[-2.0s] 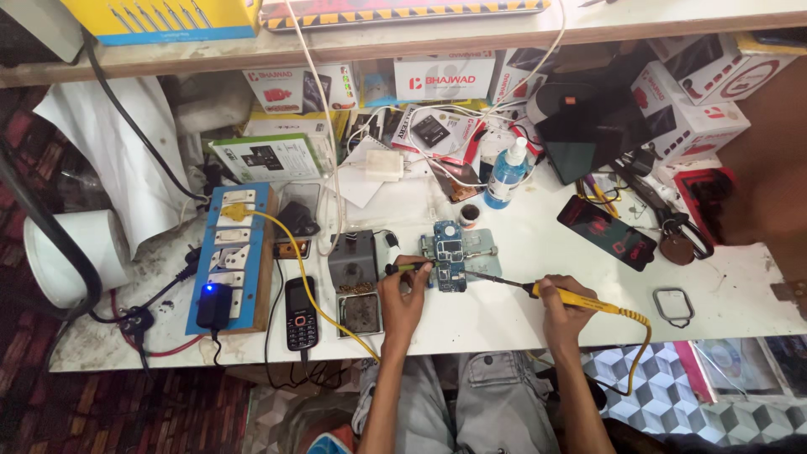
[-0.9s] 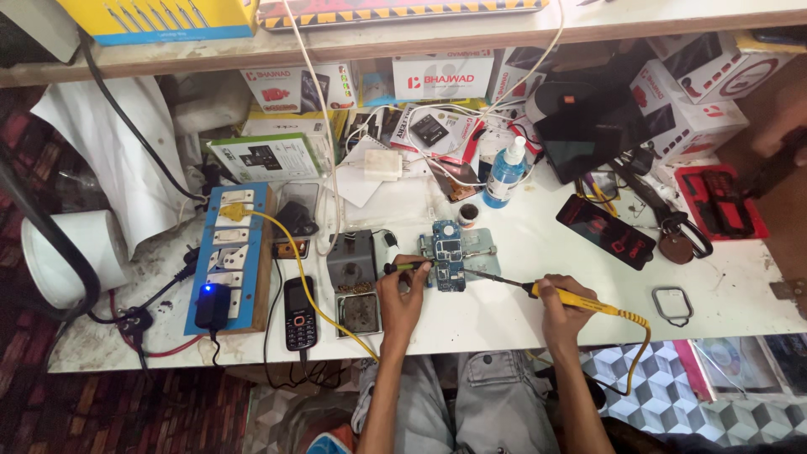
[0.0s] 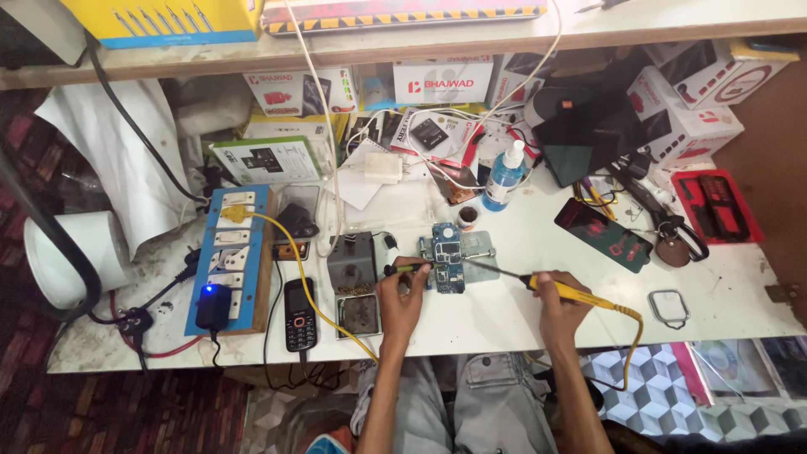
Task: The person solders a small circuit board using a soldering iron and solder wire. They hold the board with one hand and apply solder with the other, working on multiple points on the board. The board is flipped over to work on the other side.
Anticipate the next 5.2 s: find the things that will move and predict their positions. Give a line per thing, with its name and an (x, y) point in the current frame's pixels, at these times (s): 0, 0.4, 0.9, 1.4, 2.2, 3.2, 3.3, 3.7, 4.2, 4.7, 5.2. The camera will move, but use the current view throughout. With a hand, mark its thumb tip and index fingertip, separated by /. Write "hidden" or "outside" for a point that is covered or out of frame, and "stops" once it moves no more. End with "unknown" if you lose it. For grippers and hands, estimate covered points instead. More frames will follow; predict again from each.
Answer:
yellow soldering iron: (555, 288) (534, 259) (536, 258) (555, 293) (551, 284) (544, 301) (544, 302) (551, 295) (536, 302) (536, 298) (540, 295)
right hand: (543, 276)/(539, 276) (516, 247)/(515, 247) (517, 249)/(516, 247) (540, 281)/(535, 283) (536, 274)/(532, 276) (526, 288)/(525, 290) (527, 289)/(526, 291) (537, 284)/(532, 286) (517, 288)/(519, 288) (520, 285)/(517, 289) (524, 282)/(521, 286)

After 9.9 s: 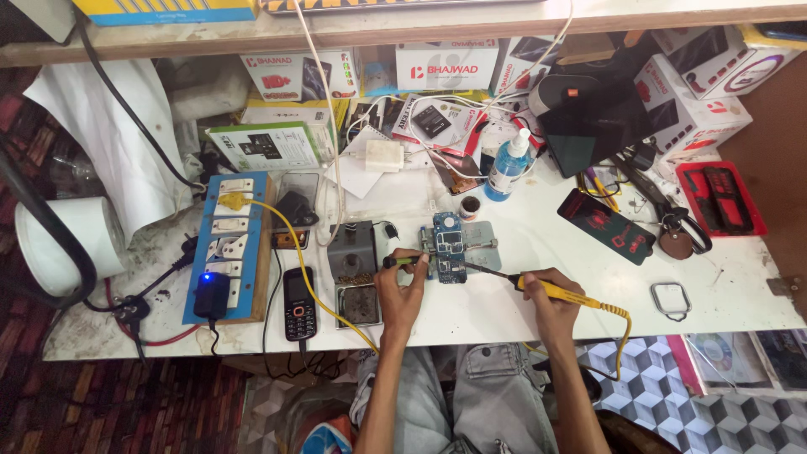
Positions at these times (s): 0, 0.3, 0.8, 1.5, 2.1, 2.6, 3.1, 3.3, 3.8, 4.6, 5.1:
yellow soldering iron: (543, 288) (546, 277) (547, 265) (512, 322) (537, 308) (531, 339) (552, 401) (555, 409) (577, 415) (688, 375) (650, 356)
small green and black hand tool: (403, 260) (403, 259) (403, 260) (403, 260) (402, 260) (394, 262) (379, 270) (378, 279) (393, 275) (554, 253) (456, 238)
dark gray circuit board: hidden hidden hidden hidden hidden (558, 281) (558, 281) (558, 281) (558, 281) (564, 279) (473, 254)
left hand: (426, 258)/(423, 258) (427, 258)/(422, 258) (425, 257)/(421, 259) (424, 258)/(422, 260) (425, 257)/(421, 259) (417, 256)/(418, 256) (396, 261)/(399, 258) (395, 270)/(400, 266) (406, 276)/(413, 289) (558, 295)/(545, 256) (469, 254)/(463, 234)
right hand: (527, 275)/(525, 279) (528, 267)/(525, 273) (532, 257)/(529, 262) (490, 295)/(494, 295) (522, 290)/(521, 288) (513, 317)/(518, 308) (528, 381)/(538, 360) (533, 392)/(539, 364) (561, 410)/(566, 376) (690, 362)/(675, 347) (650, 338)/(650, 328)

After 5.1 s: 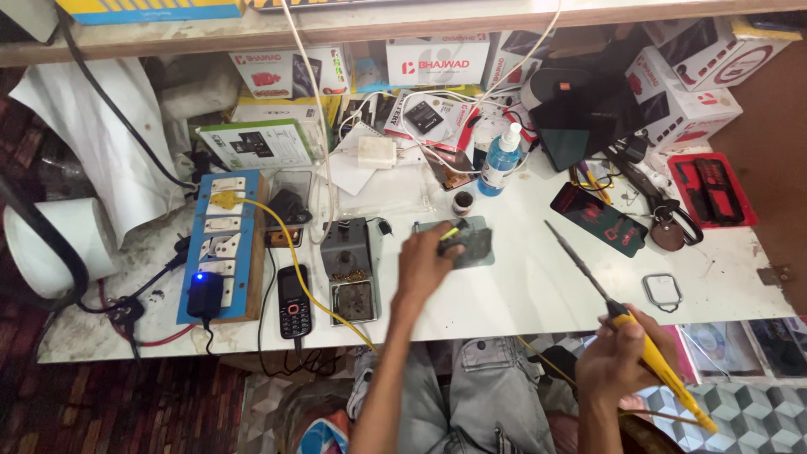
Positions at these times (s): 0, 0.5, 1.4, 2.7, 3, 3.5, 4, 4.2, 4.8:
yellow soldering iron: (643, 346) (595, 332) (576, 305) (567, 287) (566, 287) (566, 287) (567, 280) (566, 280) (562, 289)
small green and black hand tool: (450, 232) (438, 213) (431, 224) (425, 227) (427, 227) (436, 228) (441, 235) (438, 236) (431, 251)
dark gray circuit board: (467, 247) (447, 257) stops
left hand: (463, 248)/(457, 228) (443, 243)/(438, 216) (443, 255)/(429, 222) (443, 250)/(426, 233) (445, 248)/(427, 223) (444, 252)/(439, 217) (459, 266)/(441, 228) (461, 268)/(436, 227) (448, 287)/(428, 229)
right hand: (643, 327)/(643, 317) (584, 312)/(583, 301) (562, 291)/(560, 283) (558, 276)/(552, 275) (557, 275)/(552, 275) (557, 277)/(552, 275) (557, 267)/(552, 262) (556, 268)/(551, 264) (553, 277)/(548, 278)

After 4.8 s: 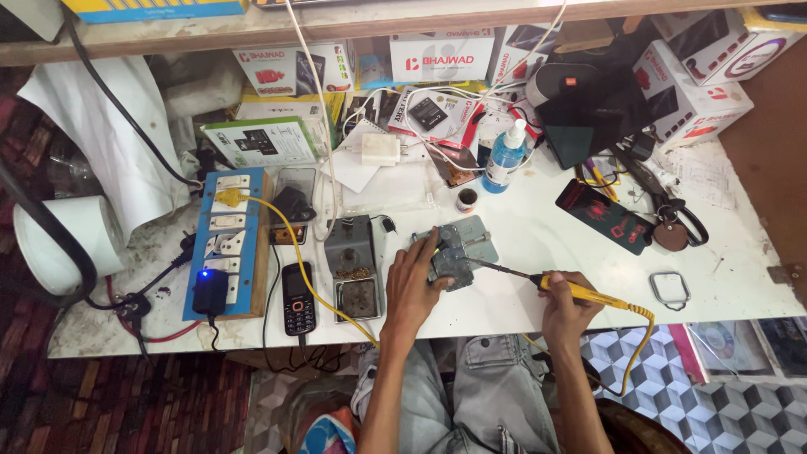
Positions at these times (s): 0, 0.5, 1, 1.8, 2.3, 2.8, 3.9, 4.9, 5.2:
yellow soldering iron: (566, 288) (567, 288) (566, 290) (564, 289) (555, 288) (567, 287) (571, 287) (566, 269) (558, 263)
small green and black hand tool: (435, 250) (440, 251) (434, 250) (421, 248) (396, 252) (391, 262) (436, 250) (435, 258) (435, 264)
left hand: (452, 286)/(432, 228) (449, 282)/(442, 232) (464, 278)/(448, 234) (431, 248)/(435, 237) (412, 248)/(419, 250) (403, 253)/(415, 262) (445, 260)/(434, 238) (470, 294)/(449, 251) (470, 291)/(450, 257)
right hand: (557, 275)/(552, 277) (557, 275)/(553, 277) (555, 277)/(552, 278) (551, 276)/(548, 278) (541, 274)/(536, 276) (556, 273)/(550, 271) (562, 272)/(556, 270) (552, 254)/(547, 250) (539, 252)/(544, 250)

